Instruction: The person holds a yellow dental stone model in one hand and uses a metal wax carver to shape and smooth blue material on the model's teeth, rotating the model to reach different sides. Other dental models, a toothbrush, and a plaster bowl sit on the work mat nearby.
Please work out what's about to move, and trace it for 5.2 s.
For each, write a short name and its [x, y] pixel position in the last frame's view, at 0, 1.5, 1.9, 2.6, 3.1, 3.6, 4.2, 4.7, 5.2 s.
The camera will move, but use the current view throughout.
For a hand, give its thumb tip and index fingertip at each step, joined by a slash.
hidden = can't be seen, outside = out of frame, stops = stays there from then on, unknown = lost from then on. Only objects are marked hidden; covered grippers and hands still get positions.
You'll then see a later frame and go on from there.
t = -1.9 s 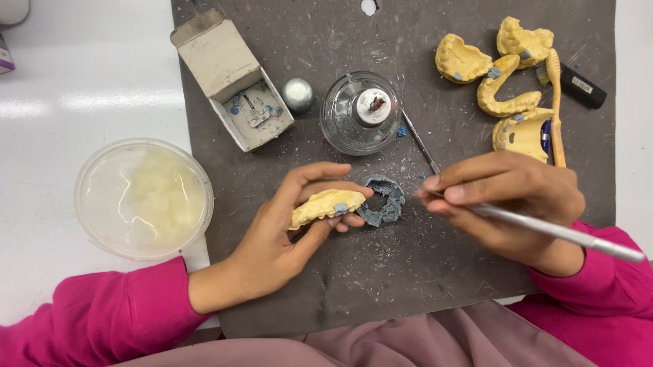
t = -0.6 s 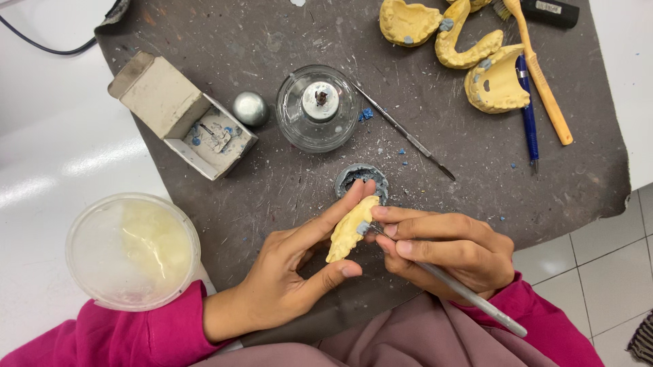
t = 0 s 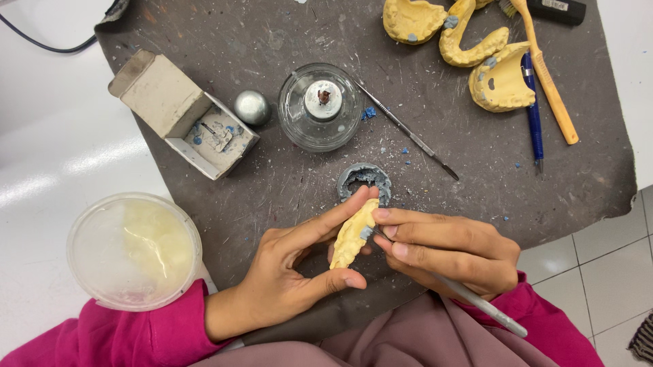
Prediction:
yellow partial dental model with blue wax: [353, 233] [343, 243] [350, 244] [317, 266] [299, 280] [276, 274] [275, 267] [263, 244] [246, 226]
craft knife with thick silver handle: [453, 285] [450, 294] [457, 293] [489, 181] [412, 162] stops
thin double-ended metal wax carver: [406, 131] [406, 131] [406, 131] [406, 131] [406, 131] [437, 120] [478, 132] [451, 133] [446, 140]
left hand: [362, 287]/[361, 190] [346, 289]/[351, 200] [349, 281]/[356, 204] [325, 287]/[335, 236] [307, 293]/[318, 257] [276, 284]/[292, 257] [285, 289]/[286, 238] [264, 265]/[277, 209] [253, 248]/[252, 204]
right hand: [384, 253]/[398, 243] [370, 271]/[386, 260] [375, 271]/[396, 263] [440, 236]/[459, 174] [394, 218]/[410, 189] [430, 190]/[434, 170] [399, 168]/[432, 144] [380, 155]/[401, 129] [367, 157]/[375, 134]

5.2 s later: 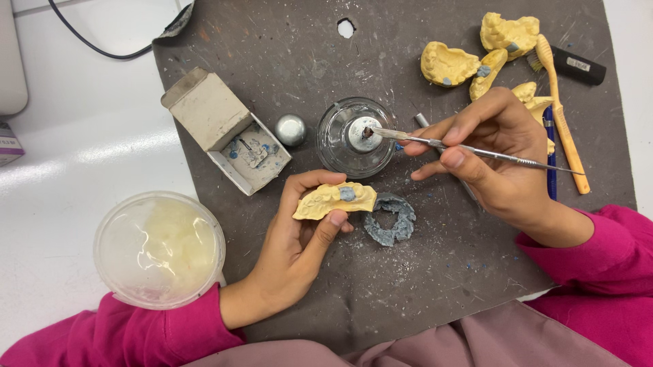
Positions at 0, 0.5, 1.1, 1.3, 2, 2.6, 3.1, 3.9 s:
yellow partial dental model with blue wax: [335, 199] [332, 193] [334, 194] [334, 193] [335, 199] [332, 211] stops
thin double-ended metal wax carver: [477, 152] [475, 151] [478, 151] [477, 150] [477, 155] [437, 257] [433, 266] [432, 269]
left hand: [341, 217]/[339, 181] [336, 207]/[337, 175] [338, 207]/[339, 174] [338, 207]/[339, 174] [341, 214]/[333, 182] [341, 225]/[329, 193] [341, 234]/[326, 196] [341, 234]/[324, 197]
right hand: [451, 148]/[458, 130] [449, 147]/[459, 129] [450, 146]/[462, 127] [452, 144]/[463, 128] [448, 153]/[458, 135] [391, 234]/[418, 234] [381, 243]/[411, 250] [381, 244]/[411, 252]

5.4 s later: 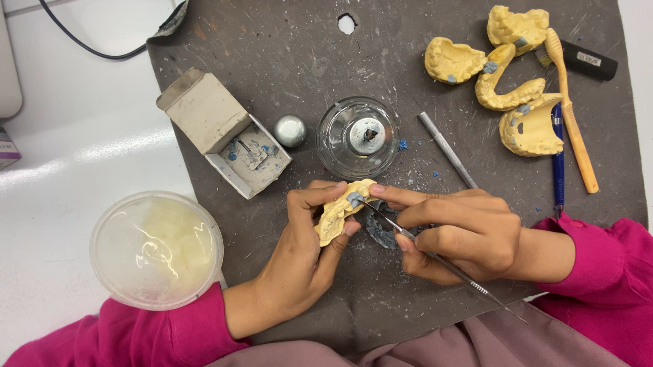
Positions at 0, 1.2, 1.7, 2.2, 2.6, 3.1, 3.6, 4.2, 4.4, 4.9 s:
yellow partial dental model with blue wax: [342, 210] [343, 215] [344, 216] [343, 216] [343, 215] [343, 217] [342, 219] [337, 218] [334, 217] [337, 227]
thin double-ended metal wax carver: [443, 261] [435, 264] [433, 265] [431, 263] [429, 263] [420, 260] [425, 265] [459, 266] [458, 213] [448, 203]
left hand: [353, 228]/[338, 190] [357, 234]/[339, 195] [357, 240]/[339, 199] [357, 240]/[339, 197] [357, 240]/[338, 197] [357, 240]/[339, 197] [357, 240]/[340, 197] [342, 235]/[355, 192] [336, 229]/[353, 189] [331, 226]/[361, 210]
right hand: [393, 234]/[424, 239] [393, 235]/[430, 250] [389, 237]/[431, 249] [388, 239]/[425, 247] [386, 240]/[423, 246] [386, 240]/[417, 246] [394, 248]/[423, 253] [417, 241]/[449, 238] [429, 199]/[455, 188] [419, 187]/[454, 172]

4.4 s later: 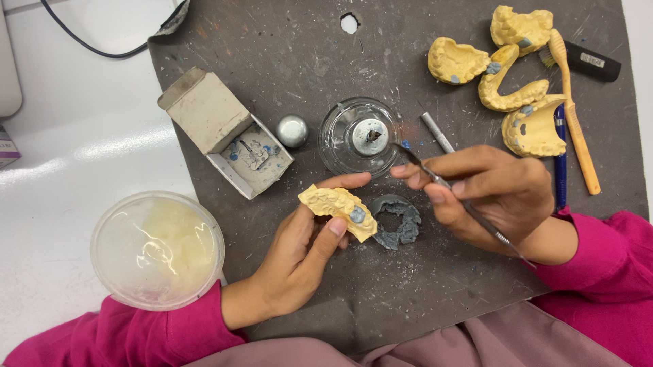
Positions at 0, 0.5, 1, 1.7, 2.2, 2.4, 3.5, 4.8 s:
yellow partial dental model with blue wax: [340, 209] [343, 219] [339, 221] [339, 234] stops
thin double-ended metal wax carver: [464, 204] [455, 194] [455, 201] [452, 269] [455, 270] [451, 267] [459, 270] [462, 275]
left hand: [342, 221]/[358, 181] [337, 218]/[367, 203] [327, 215]/[361, 215] [324, 217]/[358, 229] [324, 216]/[357, 227] [323, 216]/[356, 227] [324, 217]/[358, 231] [328, 218]/[360, 232]
right hand: [435, 191]/[461, 179] [425, 179]/[461, 163] [423, 190]/[451, 177] [401, 264]/[433, 259] [401, 262]/[436, 260] [401, 265]/[430, 262] [403, 262]/[436, 265] [407, 269]/[440, 269]

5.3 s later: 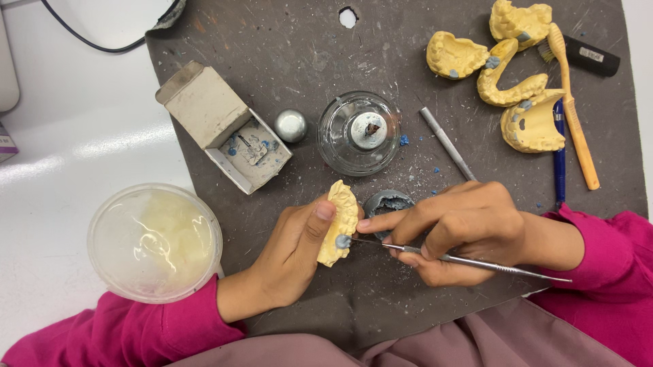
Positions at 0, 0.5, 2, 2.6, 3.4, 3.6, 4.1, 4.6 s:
thin double-ended metal wax carver: [460, 260] [439, 267] [412, 270] [436, 271] [441, 270] [442, 267] stops
left hand: [325, 205]/[360, 222] [318, 196]/[363, 228] [319, 196]/[361, 235] [316, 199]/[350, 246] [321, 199]/[346, 246] stops
right hand: [404, 253]/[436, 253] [396, 257]/[427, 256] [390, 260]/[438, 262] [391, 257]/[422, 261] [394, 263]/[421, 261] [393, 264]/[424, 260] [397, 266]/[428, 261] [398, 262]/[429, 256]

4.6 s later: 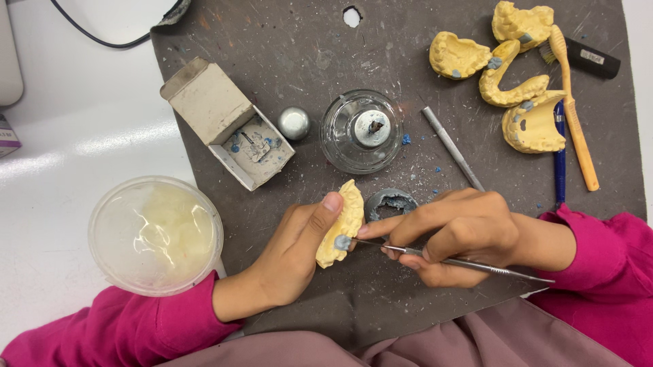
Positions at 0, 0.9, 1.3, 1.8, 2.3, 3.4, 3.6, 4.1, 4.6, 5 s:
yellow partial dental model with blue wax: [343, 223] [340, 215] [341, 217] [340, 215] [338, 213] [343, 224] [345, 227] [347, 222] [349, 214] [365, 204]
thin double-ended metal wax carver: [453, 261] [443, 268] [443, 269] [443, 269] [436, 269] [412, 273] [423, 271] [428, 267] [461, 258] [490, 212]
left hand: [328, 196]/[348, 244] [319, 190]/[361, 227] [326, 194]/[351, 235] [319, 191]/[360, 228] [316, 187]/[363, 224] [332, 194]/[364, 238] [329, 200]/[368, 242] [329, 198]/[372, 234] [329, 201]/[375, 211] [358, 217]/[381, 181]
right hand: [404, 257]/[435, 251] [396, 254]/[428, 257] [396, 253]/[431, 259] [396, 254]/[434, 259] [391, 257]/[434, 257] [402, 261]/[435, 266] [404, 266]/[457, 267] [401, 260]/[464, 262] [415, 237]/[453, 240] [447, 197]/[477, 186]

